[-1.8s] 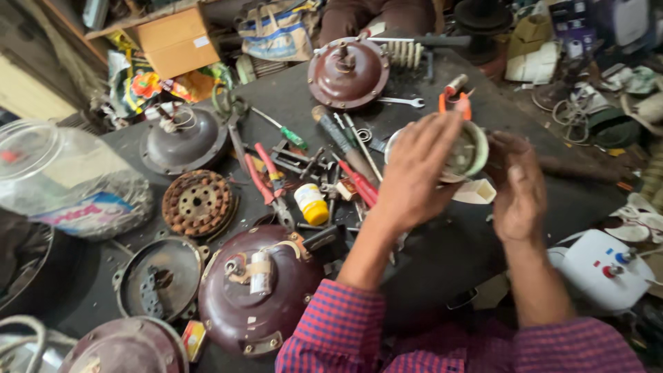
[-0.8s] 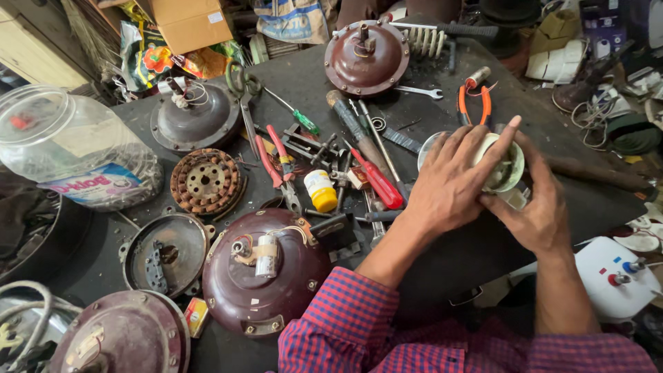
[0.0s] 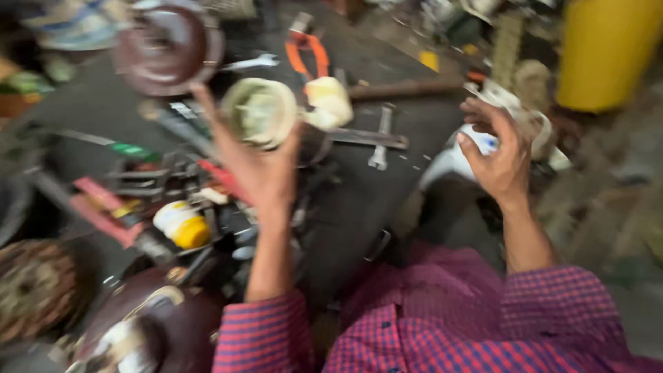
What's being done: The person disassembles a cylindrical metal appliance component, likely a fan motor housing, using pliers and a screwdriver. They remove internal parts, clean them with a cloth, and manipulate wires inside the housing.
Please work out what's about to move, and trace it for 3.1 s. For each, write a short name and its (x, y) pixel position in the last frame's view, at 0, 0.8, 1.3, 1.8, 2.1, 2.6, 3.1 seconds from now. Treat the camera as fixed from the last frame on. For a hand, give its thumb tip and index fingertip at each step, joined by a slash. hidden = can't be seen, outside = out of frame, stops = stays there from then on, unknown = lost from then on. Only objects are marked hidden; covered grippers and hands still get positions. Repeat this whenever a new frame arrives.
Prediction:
steel mixer jar with cream base and handle: (275, 119) (292, 112) (290, 129) (301, 107) (302, 87) (287, 96) (312, 91)
left hand: (306, 122)/(196, 85) (306, 124)/(270, 112) (306, 137)/(265, 111) (323, 114)/(236, 62) (324, 95)/(234, 49) (322, 104)/(220, 51) (329, 112)/(243, 59)
right hand: (462, 137)/(473, 103) (557, 220)/(574, 208) (490, 237)/(511, 211) (481, 222)/(496, 197) (461, 192)/(473, 170) (441, 146)/(440, 145) (346, 139)/(365, 91)

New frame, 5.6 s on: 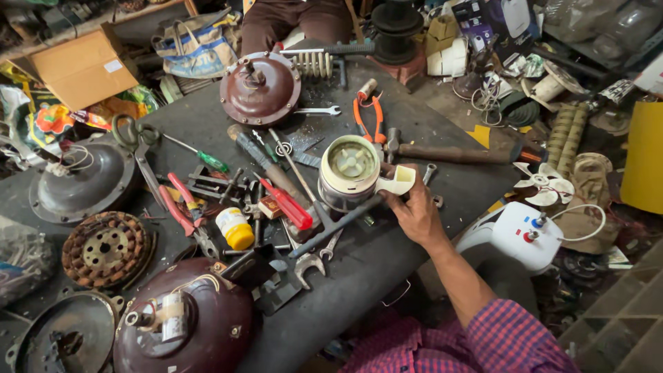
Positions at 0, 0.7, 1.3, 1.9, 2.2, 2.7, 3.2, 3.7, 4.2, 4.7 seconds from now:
steel mixer jar with cream base and handle: (349, 174) (358, 170) (386, 149) (426, 153) (420, 153) (397, 168) (384, 169) (383, 182) (434, 260) (428, 310)
brown cloth rag: hidden hidden (191, 185) (350, 270) (430, 276) (348, 251) (373, 250) (367, 278) (350, 296) (352, 314)
left hand: (53, 289)/(33, 286) (61, 272)/(55, 268) (111, 212)/(108, 207) (342, 201)/(334, 210) (402, 219)/(411, 210) (397, 200)/(399, 171) (374, 179)/(377, 166) (359, 188)/(368, 176) (401, 241)/(419, 233) (425, 315)/(423, 295)
right hand: (381, 190)/(391, 176) (388, 187)/(402, 175) (419, 179)/(418, 166) (455, 185)/(443, 190) (448, 196)/(430, 187) (424, 207)/(416, 203) (419, 217)/(410, 202) (482, 225)/(470, 198) (500, 272)/(482, 242) (476, 299)/(470, 284)

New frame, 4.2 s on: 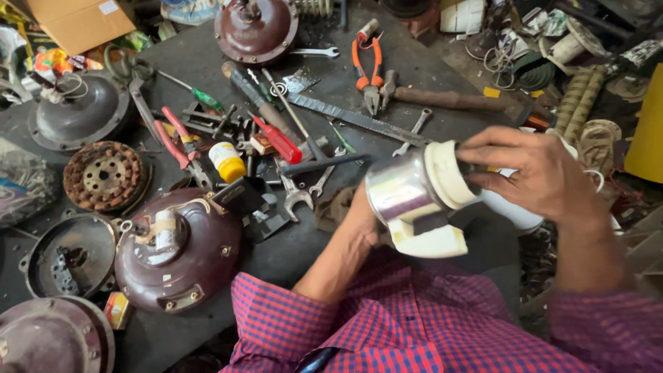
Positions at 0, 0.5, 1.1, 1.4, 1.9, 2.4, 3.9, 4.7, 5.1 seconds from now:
steel mixer jar with cream base and handle: (416, 184) (408, 232) (396, 202) (398, 187) (359, 175) (339, 175) (345, 174) (388, 137) (458, 91)
brown cloth rag: (336, 210) (337, 229) (332, 224) (330, 220) (357, 246) (341, 254) (349, 251) (367, 211) (360, 204)
left hand: (389, 173)/(407, 167) (406, 237)/(406, 222) (405, 219)/(405, 195) (402, 203)/(397, 177) (348, 183)/(352, 168) (359, 181)/(348, 151) (369, 187)/(357, 157) (370, 156)/(369, 139) (358, 133)/(354, 95)
right hand: (472, 185)/(456, 156) (453, 220)/(448, 206) (440, 184)/(434, 170) (446, 183)/(424, 158) (389, 135)/(387, 124) (370, 154)/(361, 128) (358, 142)/(377, 134) (425, 105)/(407, 113) (458, 92)/(439, 87)

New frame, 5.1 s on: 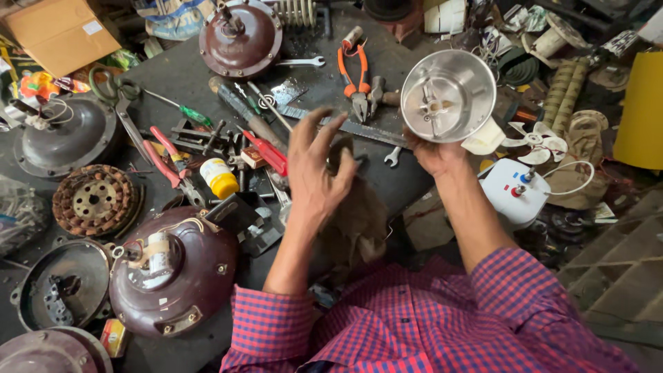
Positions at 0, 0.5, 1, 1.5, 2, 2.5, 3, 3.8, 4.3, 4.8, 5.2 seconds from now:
steel mixer jar with cream base and handle: (448, 98) (386, 128) (381, 138) (381, 139) (344, 118) (298, 115) (268, 104) (250, 112) (259, 112) (266, 117) (266, 111)
orange-handled pliers: (355, 83) (355, 83) (355, 83) (355, 83) (355, 83) (355, 83) (350, 97) (368, 86) (391, 153) (375, 163) (314, 117)
left hand: (348, 150)/(341, 114) (381, 138)/(376, 113) (375, 137)/(329, 63) (379, 124)/(345, 95) (298, 110)/(340, 94) (246, 121)/(270, 96) (216, 119)/(233, 92) (201, 128)/(224, 105) (205, 118)/(217, 94) (212, 116)/(222, 95) (215, 116)/(215, 99)
right hand: (447, 100)/(428, 95) (436, 98)/(406, 95) (421, 103)/(393, 104) (418, 100)/(386, 103) (365, 98)/(358, 95) (377, 41)/(342, 81) (334, 72)/(352, 55) (358, 82)/(359, 70) (419, 133)/(390, 143) (390, 204)/(381, 200) (350, 134)/(333, 106)

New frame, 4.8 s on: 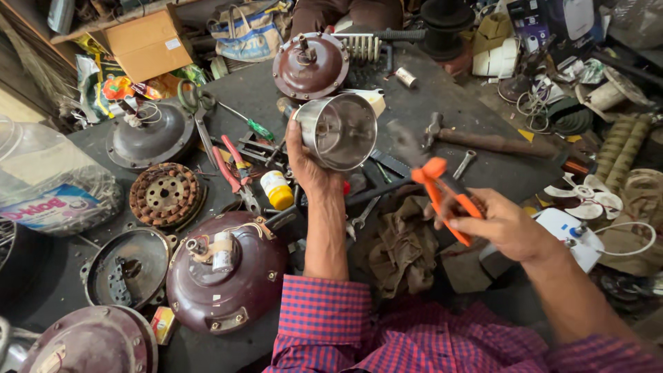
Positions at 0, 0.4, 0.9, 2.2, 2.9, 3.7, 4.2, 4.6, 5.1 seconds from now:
steel mixer jar with cream base and handle: (338, 131) (338, 125) (333, 123) (347, 134) (349, 117) (335, 120) stops
orange-handled pliers: (435, 184) (388, 134) (375, 125) (400, 148) (456, 149) hidden hidden hidden hidden
left hand: (292, 125)/(301, 108) (294, 125)/(293, 110) (293, 126)/(290, 111) (322, 125)/(287, 110) (300, 122)/(305, 107) stops
right hand: (451, 225)/(442, 220) (424, 154)/(412, 127) (414, 139)/(401, 115) (427, 166)/(418, 160) (463, 171)/(457, 170) (345, 120)/(354, 121) (348, 122)/(352, 118) (352, 118)/(354, 117) (343, 124)/(337, 108)

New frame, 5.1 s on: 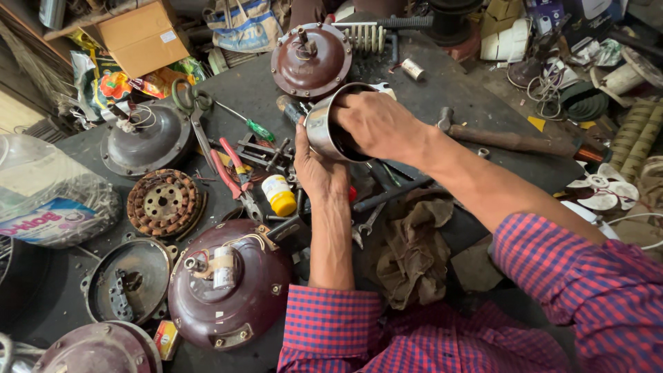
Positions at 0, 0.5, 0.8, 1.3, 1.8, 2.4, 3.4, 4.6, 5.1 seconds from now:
steel mixer jar with cream base and handle: (334, 123) (333, 124) (334, 124) (335, 123) (335, 124) (343, 120) (335, 120) (353, 122) (392, 129)
left hand: (296, 129)/(304, 113) (296, 129)/(304, 113) (297, 129)/(305, 114) (299, 128)/(307, 113) (298, 128)/(306, 113) (293, 130)/(308, 113) (294, 129)/(304, 112) (302, 125)/(306, 106) (398, 128)/(340, 84)
right hand: (343, 130)/(336, 113) (346, 127)/(354, 126) (349, 125)/(360, 128) (348, 126)/(361, 128) (348, 123)/(361, 127) (400, 94)/(412, 87) (355, 128)/(350, 114) (403, 121)/(402, 110) (426, 143)/(401, 122)

